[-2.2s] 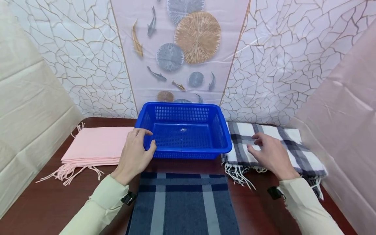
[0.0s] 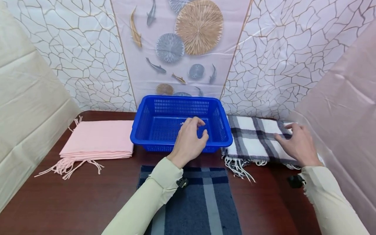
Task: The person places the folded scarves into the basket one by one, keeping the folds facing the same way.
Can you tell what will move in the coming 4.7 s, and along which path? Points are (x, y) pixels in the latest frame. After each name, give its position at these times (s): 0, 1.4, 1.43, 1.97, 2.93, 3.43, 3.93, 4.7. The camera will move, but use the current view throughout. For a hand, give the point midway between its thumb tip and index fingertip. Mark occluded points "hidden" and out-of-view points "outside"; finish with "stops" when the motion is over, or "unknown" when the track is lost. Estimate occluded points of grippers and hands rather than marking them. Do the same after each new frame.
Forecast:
left hand: (209, 128) (243, 128) (244, 128) (255, 137) (246, 141) (242, 147) unknown
right hand: (283, 131) (302, 136) (302, 137) (304, 141) unknown

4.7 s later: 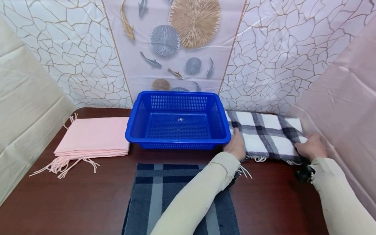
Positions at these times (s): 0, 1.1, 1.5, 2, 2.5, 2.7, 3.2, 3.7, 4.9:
white and gray plaid scarf: (266, 135) (270, 133) (271, 130) (273, 125) (273, 119) (270, 117) (261, 113) (249, 110) (214, 106)
left hand: (242, 140) (251, 131) (253, 126) (255, 122) (251, 113) (248, 112) (237, 109) (222, 102) (185, 100)
right hand: (306, 142) (312, 133) (316, 129) (322, 125) (320, 120) (320, 118) (311, 112) (300, 106) (261, 102)

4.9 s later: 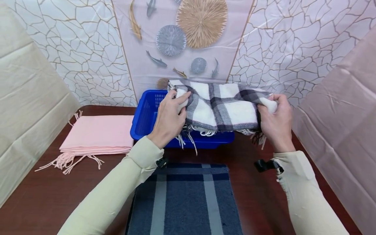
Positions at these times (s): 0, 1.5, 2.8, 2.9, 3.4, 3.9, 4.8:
white and gray plaid scarf: (220, 106) (183, 113) (182, 120) stops
left hand: (191, 99) (155, 107) (156, 125) (158, 126) (171, 125) (170, 134) (157, 130)
right hand: (266, 103) (225, 109) (217, 120) (216, 119) (204, 121) (201, 125) (217, 136)

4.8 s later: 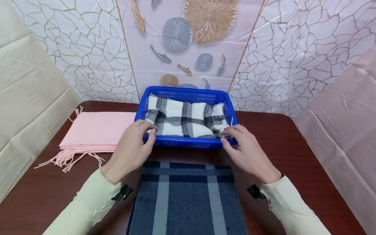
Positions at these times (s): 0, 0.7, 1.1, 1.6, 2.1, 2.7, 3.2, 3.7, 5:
dark blue striped scarf: (188, 202) (188, 202) (188, 202) (188, 202) (189, 203) (189, 203) (189, 202) (189, 198) (191, 179)
left hand: (161, 130) (147, 158) (146, 170) (149, 178) (151, 181) (152, 177) (151, 176) (149, 174) (144, 154)
right hand: (224, 137) (232, 161) (232, 174) (230, 179) (230, 187) (231, 189) (232, 185) (235, 180) (244, 159)

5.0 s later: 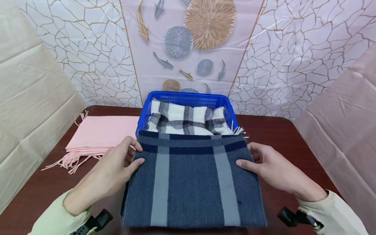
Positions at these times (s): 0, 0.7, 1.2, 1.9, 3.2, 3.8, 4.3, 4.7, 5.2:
dark blue striped scarf: (193, 178) (194, 154) (191, 141) (191, 123) (191, 111) (190, 115) (190, 118) stops
left hand: (147, 154) (151, 132) (151, 122) (155, 107) (156, 96) (157, 103) (157, 104) (159, 106) (162, 107)
right hand: (243, 159) (239, 138) (238, 126) (233, 106) (229, 94) (224, 104) (224, 108) stops

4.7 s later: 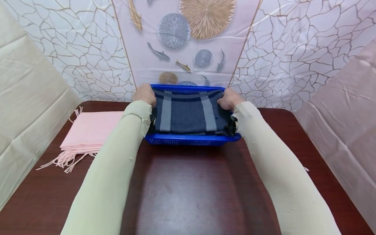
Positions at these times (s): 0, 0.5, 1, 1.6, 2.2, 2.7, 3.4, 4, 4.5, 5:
left hand: (156, 101) (159, 102) (157, 106) (154, 115) (137, 118) (123, 117) (109, 115) (102, 116) (98, 117) (92, 116)
right hand: (224, 102) (224, 104) (226, 108) (224, 117) (226, 118) (218, 122) (194, 130) (176, 131) (165, 131) (151, 130)

